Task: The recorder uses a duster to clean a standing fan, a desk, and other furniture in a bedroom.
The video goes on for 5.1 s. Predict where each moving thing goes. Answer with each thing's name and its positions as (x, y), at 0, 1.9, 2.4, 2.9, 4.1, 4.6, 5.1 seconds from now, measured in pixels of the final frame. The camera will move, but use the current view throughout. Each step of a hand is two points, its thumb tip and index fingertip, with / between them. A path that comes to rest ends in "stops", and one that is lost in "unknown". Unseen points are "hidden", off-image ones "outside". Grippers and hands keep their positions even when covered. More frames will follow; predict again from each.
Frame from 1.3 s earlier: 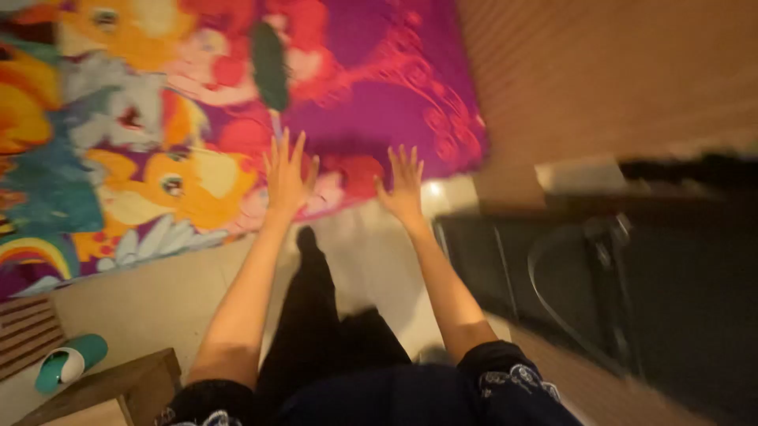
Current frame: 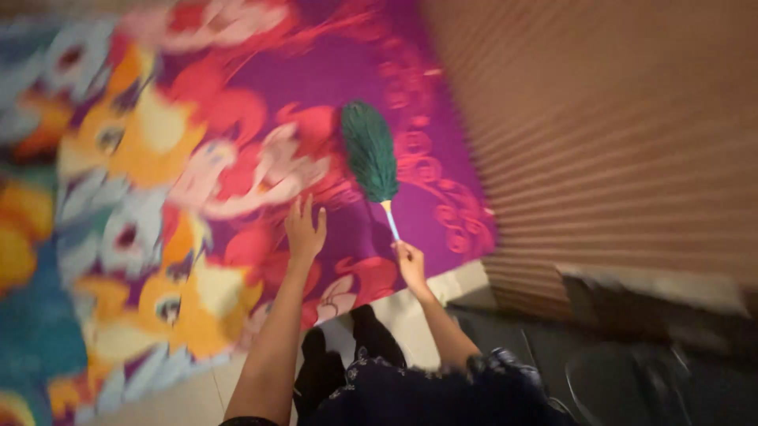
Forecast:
green feather duster with light blue handle: (372, 160) outside outside (696, 377) outside (581, 420) outside
right hand: (400, 241)/(392, 244) outside outside outside outside outside/(525, 425) outside

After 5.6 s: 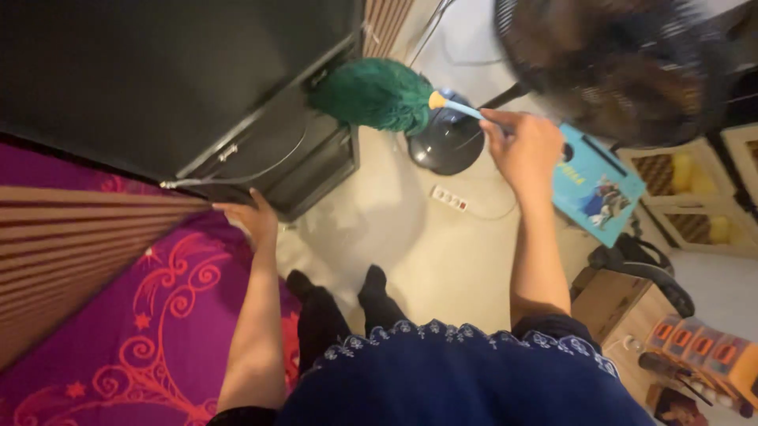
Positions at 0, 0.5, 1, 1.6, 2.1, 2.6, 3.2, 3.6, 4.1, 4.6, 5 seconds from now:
green feather duster with light blue handle: (381, 96) (391, 63) outside (392, 23) (382, 53) (348, 110) (387, 90) (512, 42) (596, 157) (624, 166) (606, 144)
black standing fan: (604, 62) (604, 62) (604, 62) (604, 62) (604, 62) (604, 62) (604, 62) (604, 62) (708, 43) (678, 67) (663, 72)
left hand: (253, 184)/(209, 199) (164, 128)/(158, 107) outside outside outside (358, 46)/(355, 5) (371, 41)/(360, 6) outside outside (664, 45)/outside (644, 49)/outside
right hand: (486, 124)/(487, 113) (529, 159)/(530, 143) (331, 116)/(302, 88) (424, 126)/(423, 120) (444, 129)/(440, 123) (386, 159)/(385, 160) (431, 152)/(430, 153) (570, 166)/(569, 155) (671, 261)/(668, 254) (697, 224)/(690, 218) (651, 184)/(645, 186)

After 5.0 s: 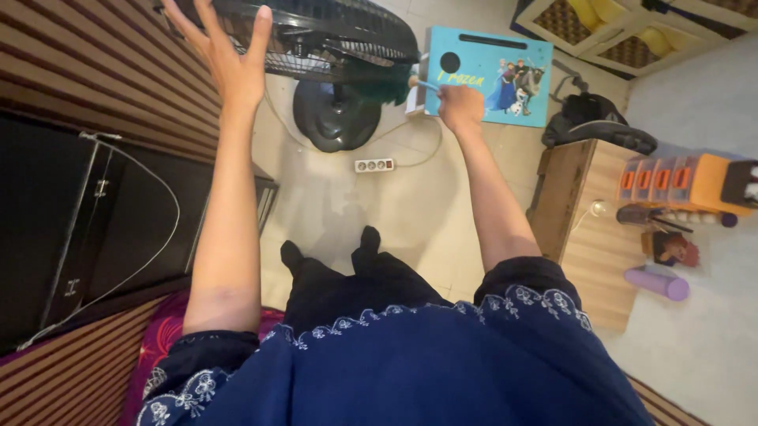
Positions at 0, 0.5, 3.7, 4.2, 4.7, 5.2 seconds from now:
green feather duster with light blue handle: (381, 82) (353, 100) (346, 115) (339, 112) (288, 100) (240, 94)
black standing fan: (302, 38) (304, 41) hidden hidden (269, 40) (269, 40)
right hand: (440, 94)/(440, 96) (420, 125)/(419, 118) (333, 159)/(350, 153) (333, 136)/(339, 143) (294, 127)/(301, 132) (254, 118)/(261, 121)

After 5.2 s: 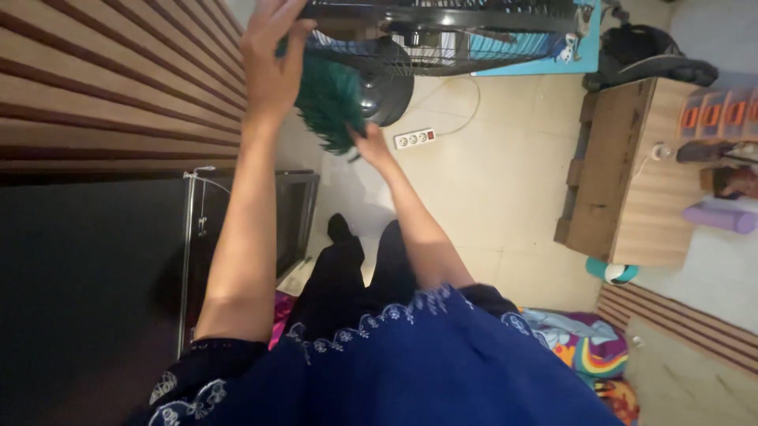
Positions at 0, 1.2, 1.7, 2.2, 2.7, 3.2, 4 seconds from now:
green feather duster with light blue handle: (328, 101) outside outside outside outside outside outside
black standing fan: (432, 35) outside outside outside outside outside outside
left hand: (307, 19)/outside outside outside outside outside outside outside
right hand: (348, 126)/(350, 127) outside outside outside outside outside outside

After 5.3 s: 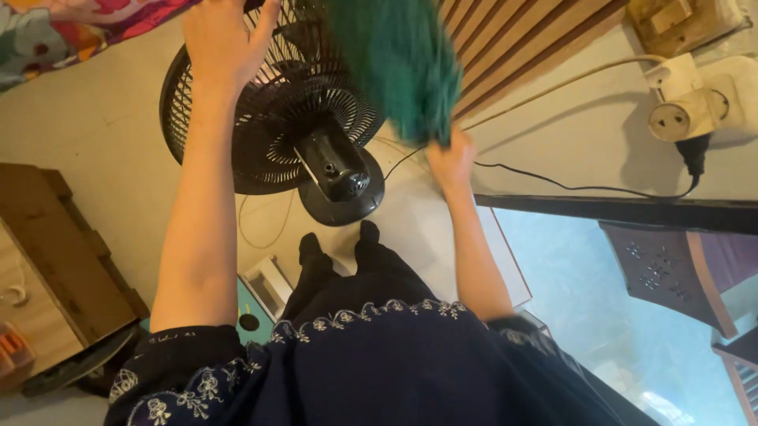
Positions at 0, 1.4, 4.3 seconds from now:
green feather duster with light blue handle: (400, 69) (393, 67) (385, 231)
black standing fan: (284, 101) (307, 83) (293, 114)
left hand: (269, 4)/outside outside (256, 93)/(214, 24)
right hand: (434, 137)/(438, 130) (413, 143)/(425, 143) (388, 270)/(398, 267)

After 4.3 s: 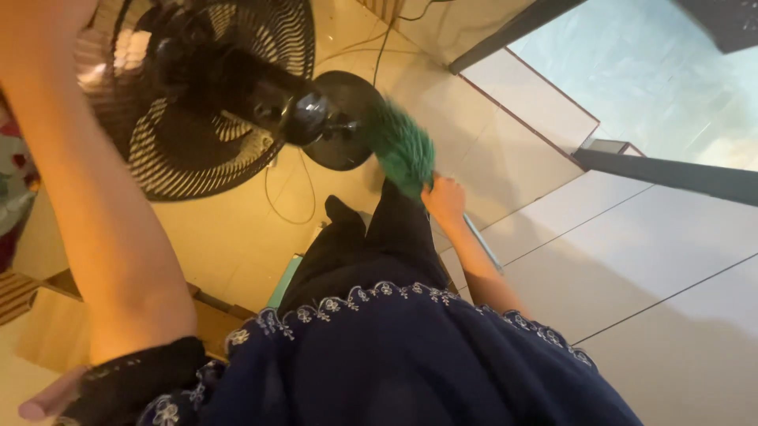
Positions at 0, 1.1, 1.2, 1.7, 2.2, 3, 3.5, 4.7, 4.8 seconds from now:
green feather duster with light blue handle: (400, 147) (297, 225) (283, 212) (219, 177) (209, 151) (175, 163) (114, 199) (125, 191) (197, 183)
black standing fan: (195, 77) (171, 168) (171, 164) (162, 174) (141, 181) (140, 182) (131, 193) (108, 198) (113, 192)
left hand: (135, 79)/(1, 20) (138, 167)/(19, 136) (142, 160)/(40, 135) (137, 168)/(13, 145) (128, 166)/outside (29, 186)/(5, 150) (36, 191)/(15, 156) (50, 196)/(4, 167) (33, 186)/(7, 157)
right hand: (425, 184)/(434, 176) (343, 254)/(344, 232) (325, 242)/(324, 217) (304, 247)/(290, 208) (294, 213)/(288, 179) (271, 205)/(230, 166) (246, 252)/(188, 200) (246, 246)/(217, 201) (300, 253)/(283, 204)

